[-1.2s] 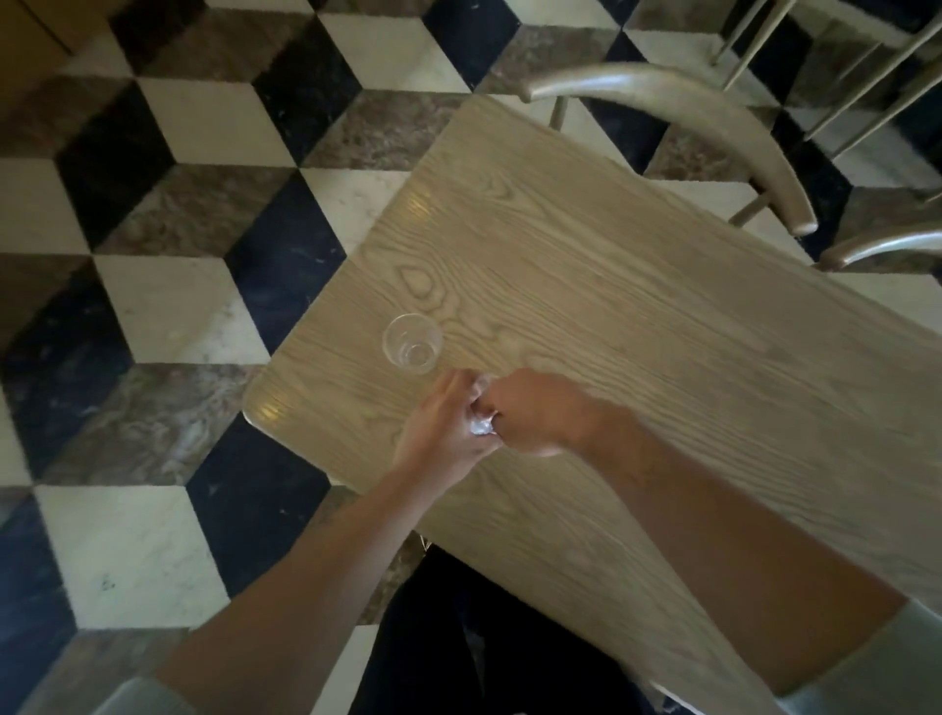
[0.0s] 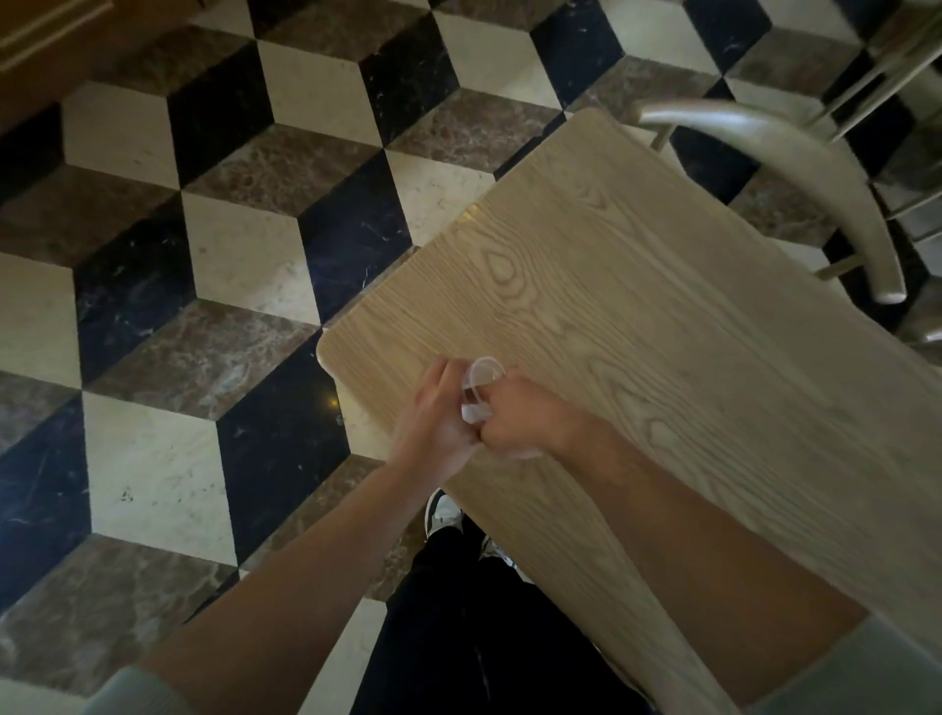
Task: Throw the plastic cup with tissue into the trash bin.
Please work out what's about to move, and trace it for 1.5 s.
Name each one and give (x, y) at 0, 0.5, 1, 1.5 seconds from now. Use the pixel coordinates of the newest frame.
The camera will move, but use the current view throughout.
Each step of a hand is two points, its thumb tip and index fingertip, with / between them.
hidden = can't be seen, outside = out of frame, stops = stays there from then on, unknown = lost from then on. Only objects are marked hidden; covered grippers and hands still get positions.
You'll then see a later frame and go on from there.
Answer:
clear plastic cup: (480, 389) (565, 387) (580, 387) (331, 275)
crumpled white tissue: (475, 410) (562, 393) (572, 393) (318, 288)
left hand: (481, 418)/(474, 383) (598, 415)/(566, 364) (616, 425)/(589, 370) (325, 300)/(322, 236)
right hand: (486, 424)/(466, 402) (568, 431)/(612, 344) (588, 370)/(589, 352) (345, 272)/(343, 277)

